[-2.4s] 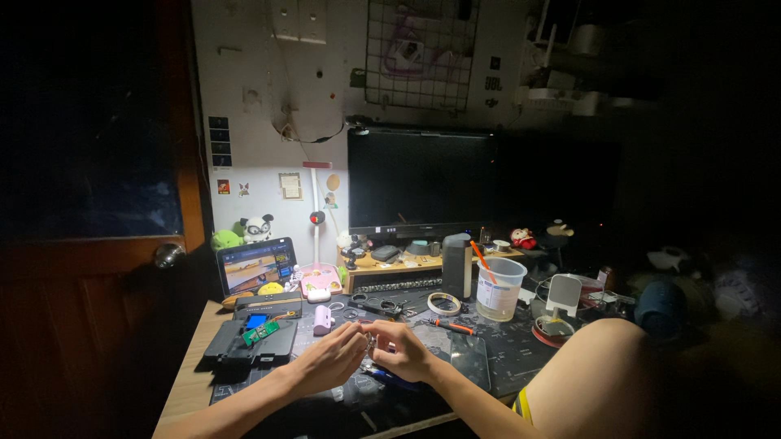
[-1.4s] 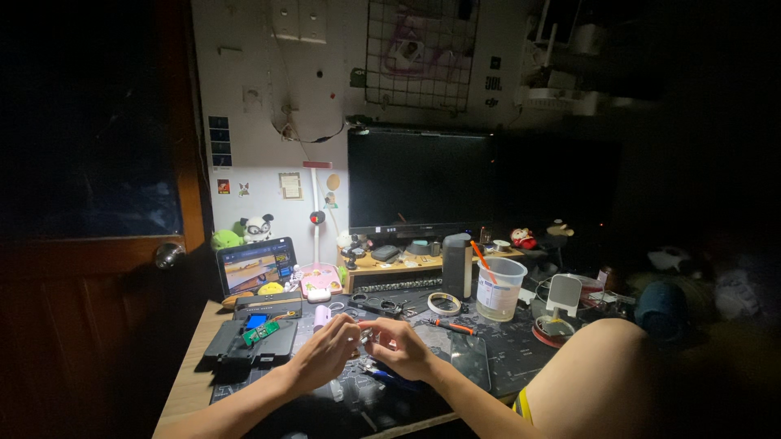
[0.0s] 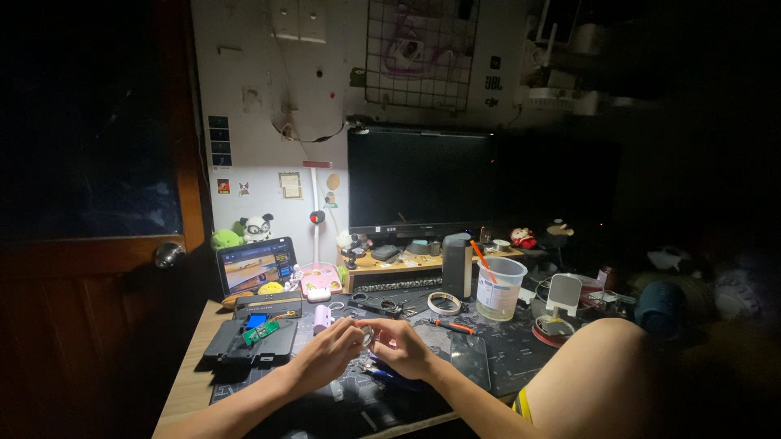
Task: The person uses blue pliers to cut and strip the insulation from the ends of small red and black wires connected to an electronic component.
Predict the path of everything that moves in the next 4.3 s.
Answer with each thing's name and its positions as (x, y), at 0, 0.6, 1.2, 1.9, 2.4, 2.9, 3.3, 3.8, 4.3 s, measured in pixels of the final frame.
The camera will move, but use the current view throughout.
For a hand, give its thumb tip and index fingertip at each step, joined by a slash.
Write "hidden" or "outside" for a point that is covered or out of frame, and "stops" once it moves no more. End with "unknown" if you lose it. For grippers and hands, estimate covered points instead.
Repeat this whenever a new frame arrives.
right hand: (373, 345)/(355, 324) (375, 344)/(360, 323) (373, 344)/(360, 323) (373, 346)/(359, 323) (372, 347)/(358, 325) (373, 351)/(358, 328) (373, 351)/(355, 328) (370, 352)/(357, 332) (374, 341)/(371, 322)

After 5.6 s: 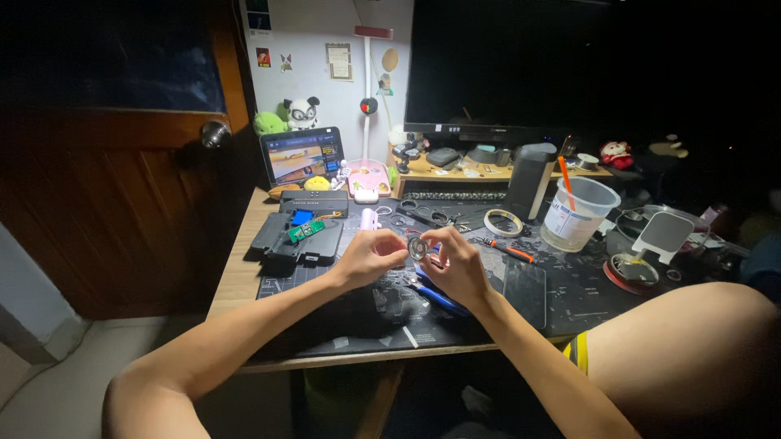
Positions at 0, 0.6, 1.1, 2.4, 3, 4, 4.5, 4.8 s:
small round metal component with wires: (417, 249) (414, 255) (415, 256) (412, 264) stops
right hand: (425, 257)/(422, 237) (421, 260)/(419, 248) (423, 261)/(420, 251) (423, 262)/(420, 264) stops

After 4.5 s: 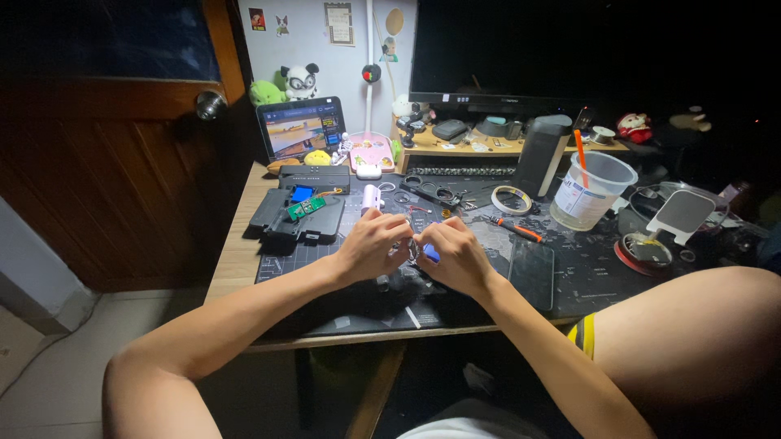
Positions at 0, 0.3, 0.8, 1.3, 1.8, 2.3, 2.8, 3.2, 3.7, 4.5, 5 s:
small round metal component with wires: (414, 248) (414, 247) (412, 248) (411, 247) (411, 248) (412, 238) (418, 231) (432, 224) stops
left hand: (406, 245)/(407, 243) (408, 239)/(405, 240) (405, 240)/(407, 242) (406, 239)/(404, 241) (404, 240)/(402, 241) (402, 243)/(401, 237) (415, 139)/(419, 139) (475, 56)/(494, 45) (470, 91)/(481, 74) (492, 114)/(496, 101) (489, 103)/(494, 90)
right hand: (422, 248)/(419, 248) (423, 246)/(422, 245) (421, 250)/(419, 247) (420, 250)/(421, 246) (418, 252)/(421, 248) (419, 256)/(418, 241) (424, 255)/(416, 222) (392, 298)/(388, 286) (428, 258)/(416, 228) (425, 267)/(395, 230) (443, 236)/(414, 206)

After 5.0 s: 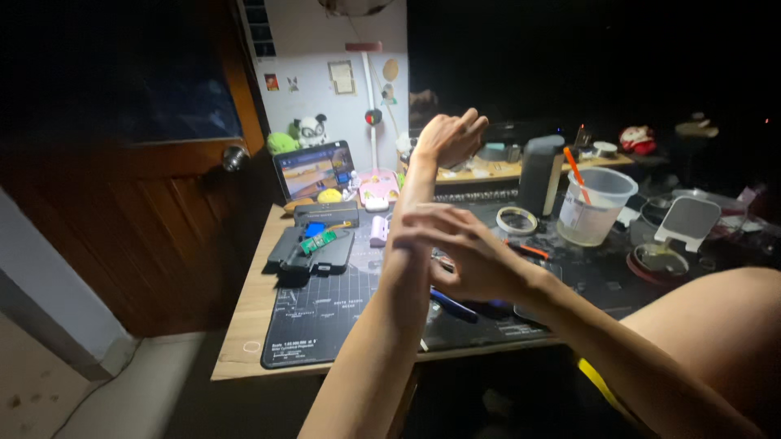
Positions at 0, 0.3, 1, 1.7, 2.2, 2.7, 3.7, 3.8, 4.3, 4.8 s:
black smartphone: (545, 274) (545, 274) (545, 274) (545, 274) (545, 274) (545, 274) (527, 295) (525, 295) (645, 209) (676, 202)
left hand: (477, 138)/(480, 127) (475, 140)/(477, 130) (487, 144)/(487, 135) (461, 318)/(450, 321) (462, 323)/(458, 323) stops
right hand: (429, 267)/(399, 241) (402, 359)/(365, 294) (496, 276)/(476, 246) (582, 290)/(563, 262) (571, 299)/(551, 276) (556, 278)/(545, 260) (502, 280)/(535, 241) (497, 280)/(531, 245) (618, 205)/(675, 149) (652, 191)/(736, 149)

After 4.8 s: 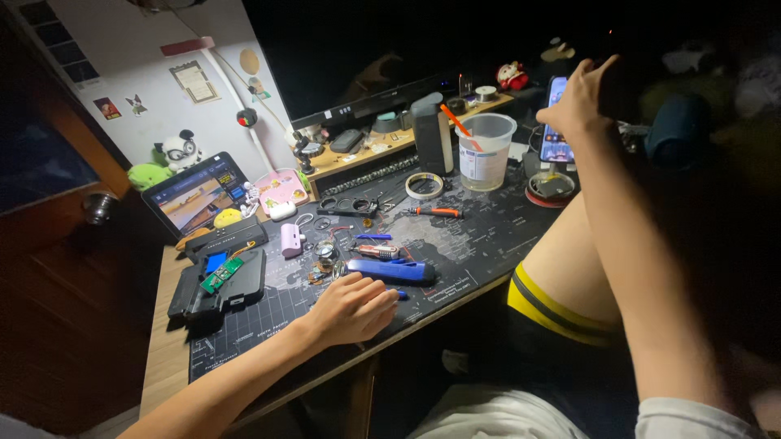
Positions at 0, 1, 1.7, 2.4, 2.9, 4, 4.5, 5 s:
left hand: (394, 305)/(394, 300) (394, 306)/(394, 294) (347, 250)/(353, 245) (328, 259)/(327, 250) (325, 253)/(325, 248) (329, 241)/(331, 229) (326, 237)/(325, 239) (328, 235)/(332, 236)
right hand: (538, 118)/(593, 60) (533, 99)/(595, 61) (409, 237)/(401, 231) (342, 276)/(347, 262) (340, 264)/(334, 251) (337, 235)/(323, 227) (332, 254)/(325, 233) (336, 241)/(333, 244)

